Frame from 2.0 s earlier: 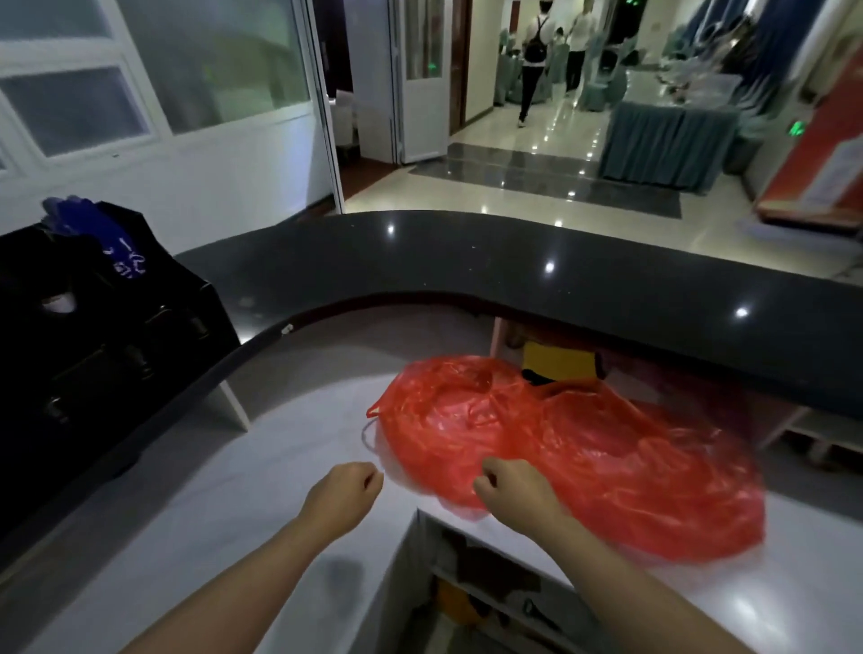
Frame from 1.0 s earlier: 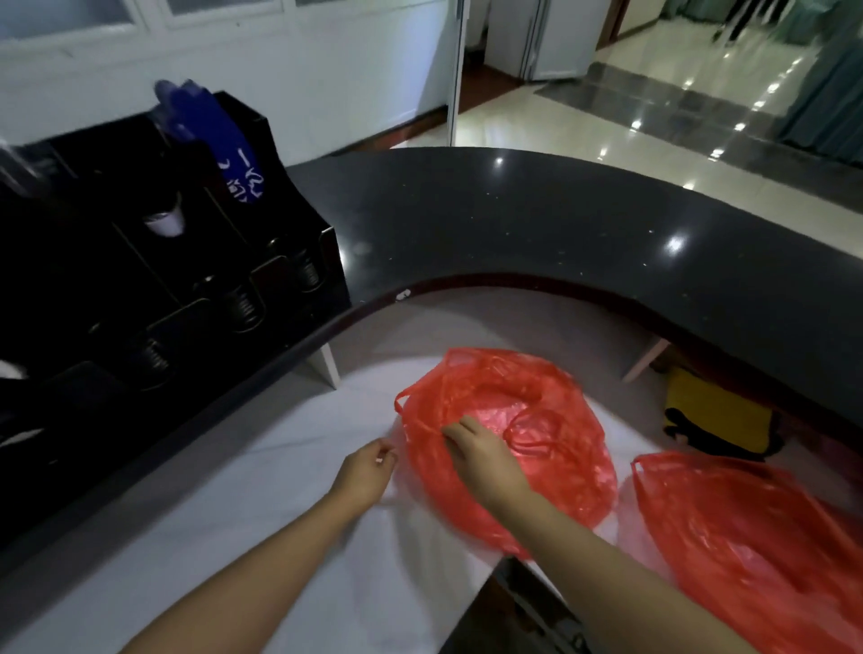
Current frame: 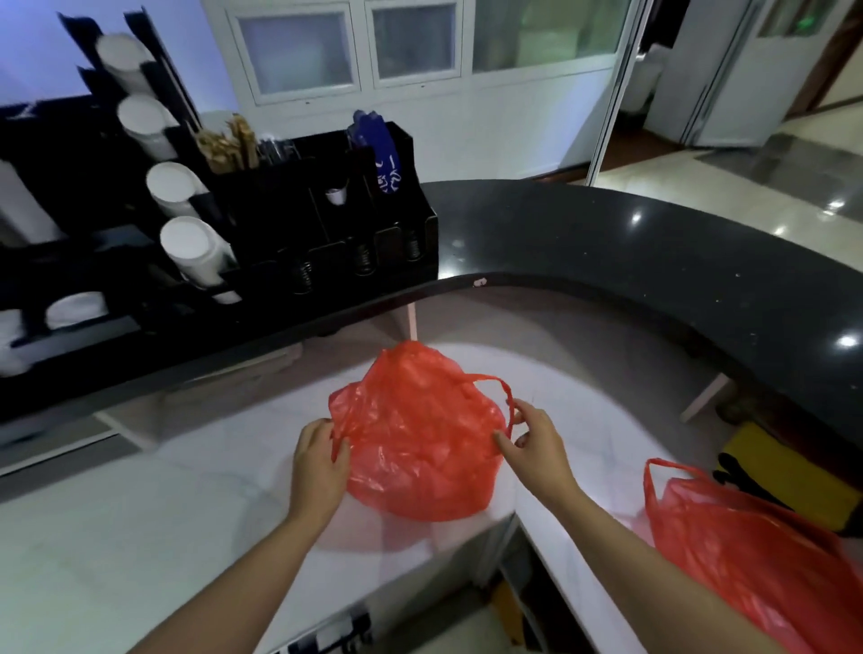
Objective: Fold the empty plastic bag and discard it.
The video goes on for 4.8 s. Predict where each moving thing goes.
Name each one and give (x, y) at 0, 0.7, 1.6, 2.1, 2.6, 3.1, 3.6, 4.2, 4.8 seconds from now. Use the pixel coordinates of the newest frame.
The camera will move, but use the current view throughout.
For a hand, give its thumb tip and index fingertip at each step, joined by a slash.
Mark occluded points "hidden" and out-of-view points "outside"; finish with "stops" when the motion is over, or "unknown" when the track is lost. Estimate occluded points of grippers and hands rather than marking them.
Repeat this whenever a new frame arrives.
red plastic bag: (418, 432) (417, 444) (389, 402) (367, 443) (383, 459) (362, 460) (350, 475) (344, 469) (340, 479)
left hand: (344, 441)/(344, 430) (329, 459)/(343, 457) (269, 420)/(274, 413) (252, 522)/(260, 508) (272, 527)/(275, 523) (216, 536)/(213, 539) (214, 567)/(218, 570) (198, 552)/(201, 552) (210, 473)/(214, 469)
right hand: (493, 429)/(505, 403) (492, 420)/(483, 427) (536, 400)/(526, 408) (528, 478)/(522, 481) (531, 516)/(529, 515) (560, 509)/(551, 516) (516, 518)/(517, 495) (533, 514)/(532, 520) (492, 460)/(483, 448)

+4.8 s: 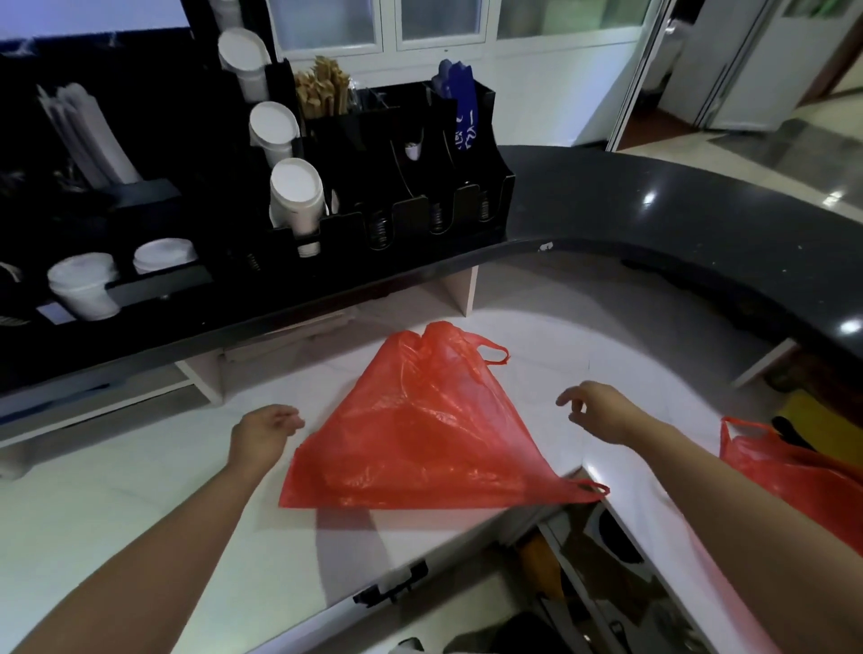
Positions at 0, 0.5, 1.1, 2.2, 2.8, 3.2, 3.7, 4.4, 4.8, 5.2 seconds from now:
red plastic bag: (421, 432) (424, 439) (439, 455) (456, 459) (423, 442) (420, 453) (428, 445) (429, 452) (421, 460) (460, 451)
left hand: (297, 422)/(300, 418) (354, 341)/(367, 334) (427, 373)/(398, 340) (374, 366)/(373, 379) (329, 364)/(329, 362) (304, 367)/(305, 365) (319, 357)/(315, 357) (309, 370)/(309, 373) (291, 371)/(292, 378) (361, 340)/(361, 344)
right hand: (573, 415)/(561, 404) (507, 339)/(512, 346) (517, 364)/(503, 369) (560, 352)/(546, 352) (559, 344)/(552, 346) (567, 344)/(562, 348) (575, 339)/(566, 341) (569, 344)/(560, 342) (569, 350)/(561, 350) (507, 322)/(507, 333)

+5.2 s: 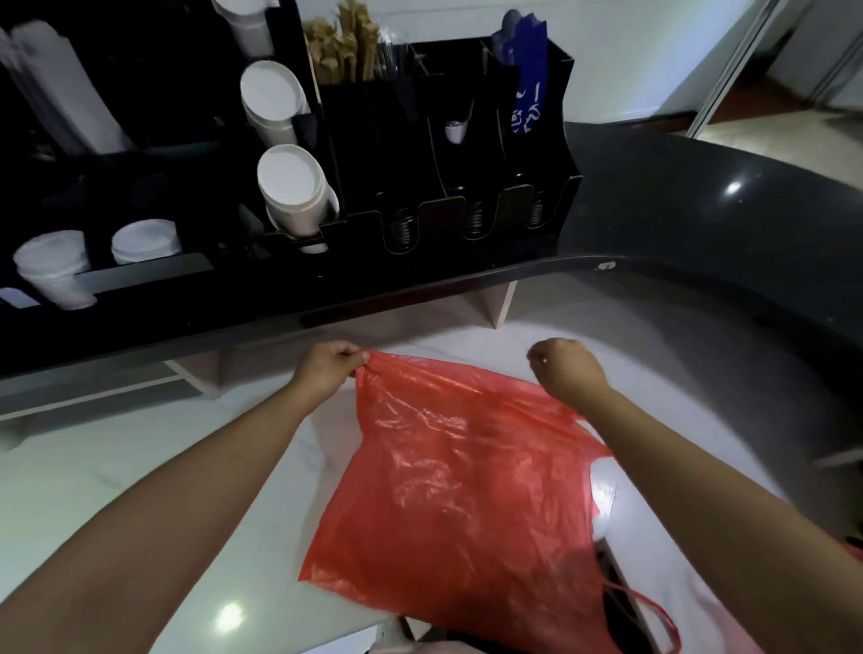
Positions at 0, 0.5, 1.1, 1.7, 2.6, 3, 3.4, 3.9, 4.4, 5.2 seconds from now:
red plastic bag: (465, 492) (483, 530) (500, 555) (444, 607) (413, 519) (416, 502) (410, 504) (414, 490) (403, 492) (403, 471)
left hand: (367, 357)/(366, 362) (420, 366)/(429, 375) (360, 558)/(359, 562) (277, 491)/(279, 498) (277, 395)/(280, 416) (348, 406)/(341, 384) (363, 427)/(347, 397) (361, 403)/(344, 376) (359, 483)/(346, 449) (380, 494)/(371, 461)
right hand: (542, 359)/(540, 371) (447, 366)/(447, 370) (511, 384)/(503, 390) (546, 433)/(538, 437) (487, 371)/(480, 378) (442, 384)/(441, 363) (402, 421)/(405, 390) (429, 384)/(437, 357) (413, 468)/(416, 431) (414, 485)/(417, 442)

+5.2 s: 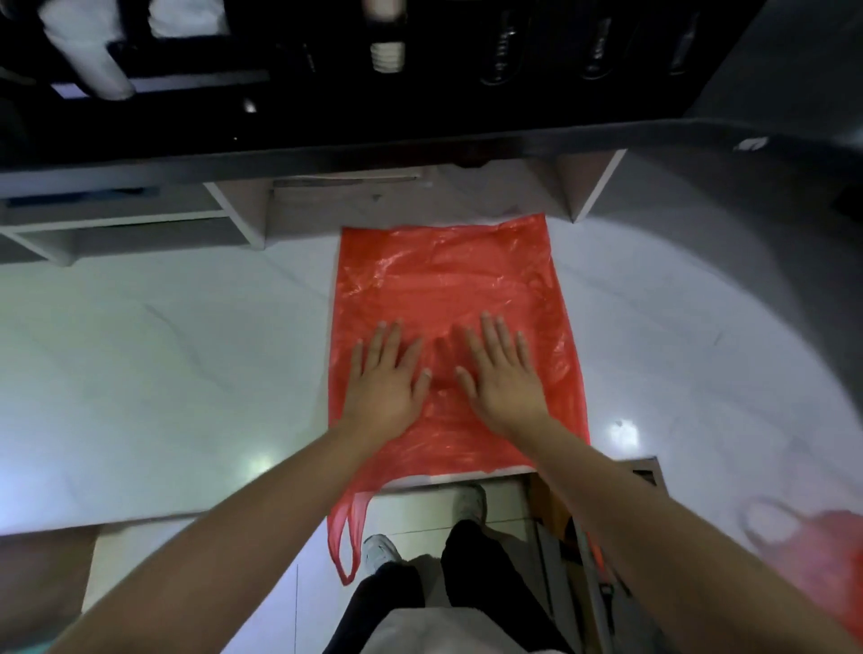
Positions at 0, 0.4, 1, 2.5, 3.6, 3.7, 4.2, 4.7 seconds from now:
red plastic bag: (450, 351) (452, 352) (453, 329) (411, 390) (469, 374) (454, 371) (396, 355) (395, 356)
left hand: (424, 369)/(417, 336) (398, 421)/(393, 384) (391, 370)/(389, 335) (378, 473)/(387, 425) (350, 499)/(388, 461) (323, 473)/(360, 437) (396, 453)/(416, 437) (375, 479)/(399, 471)
right hand: (461, 366)/(470, 324) (512, 407)/(523, 366) (499, 356)/(512, 320) (432, 409)/(427, 376) (579, 492)/(572, 438) (569, 491)/(554, 449) (464, 474)/(458, 450) (444, 400)/(430, 360)

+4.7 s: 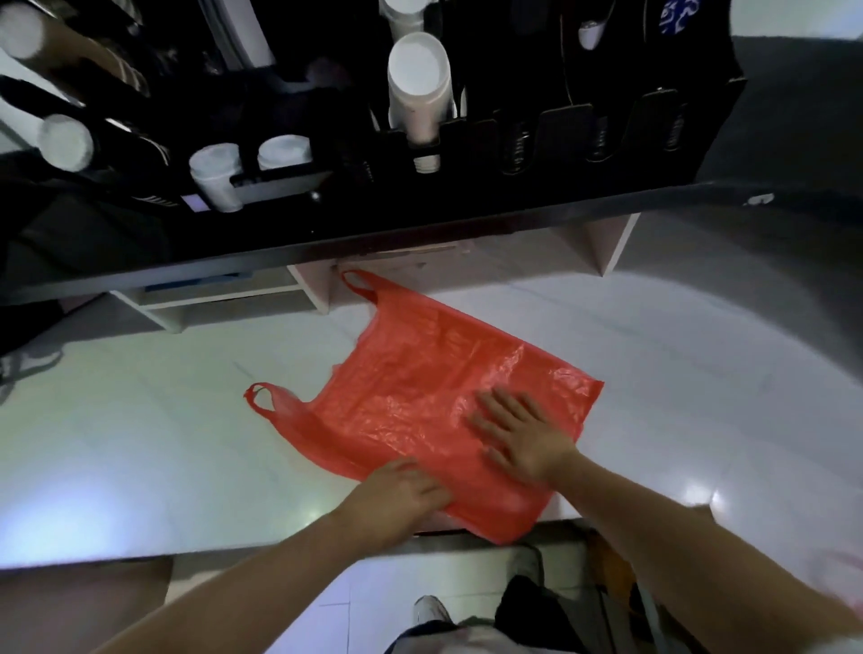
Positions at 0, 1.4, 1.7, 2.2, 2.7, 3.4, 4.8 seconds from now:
red plastic bag: (438, 402) (495, 421) (495, 421) (500, 430) (503, 441) (477, 429) (461, 437)
left hand: (422, 516)/(444, 509) (547, 387)/(538, 387) (546, 379)/(545, 377) (547, 378)/(539, 375) (539, 383)/(537, 380) (424, 379)/(421, 371) (476, 445)/(480, 414)
right hand: (484, 443)/(470, 406) (603, 400)/(604, 413) (606, 390)/(617, 413) (613, 387)/(621, 411) (594, 378)/(601, 385) (558, 412)/(567, 378) (540, 415)/(553, 381)

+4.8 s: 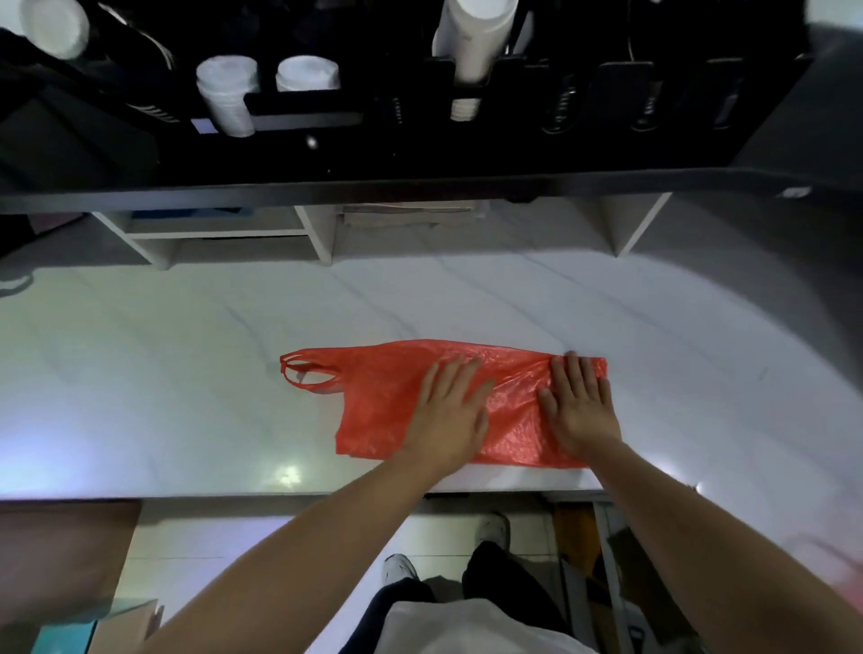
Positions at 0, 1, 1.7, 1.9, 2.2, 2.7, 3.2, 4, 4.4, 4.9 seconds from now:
left hand: (483, 411)/(488, 381) (369, 377)/(353, 348) (451, 390)/(447, 358) (413, 383)/(410, 354) (375, 370)/(374, 343) (497, 385)/(496, 344) (491, 386)/(487, 356) (305, 364)/(302, 345) (308, 350)/(298, 336) (339, 361)/(338, 338)
right hand: (546, 388)/(561, 356) (547, 391)/(560, 359) (496, 400)/(501, 367) (528, 394)/(535, 360) (547, 385)/(544, 358) (546, 387)/(553, 352) (559, 394)/(567, 362) (442, 389)/(450, 351) (358, 396)/(366, 362) (370, 393)/(374, 355)

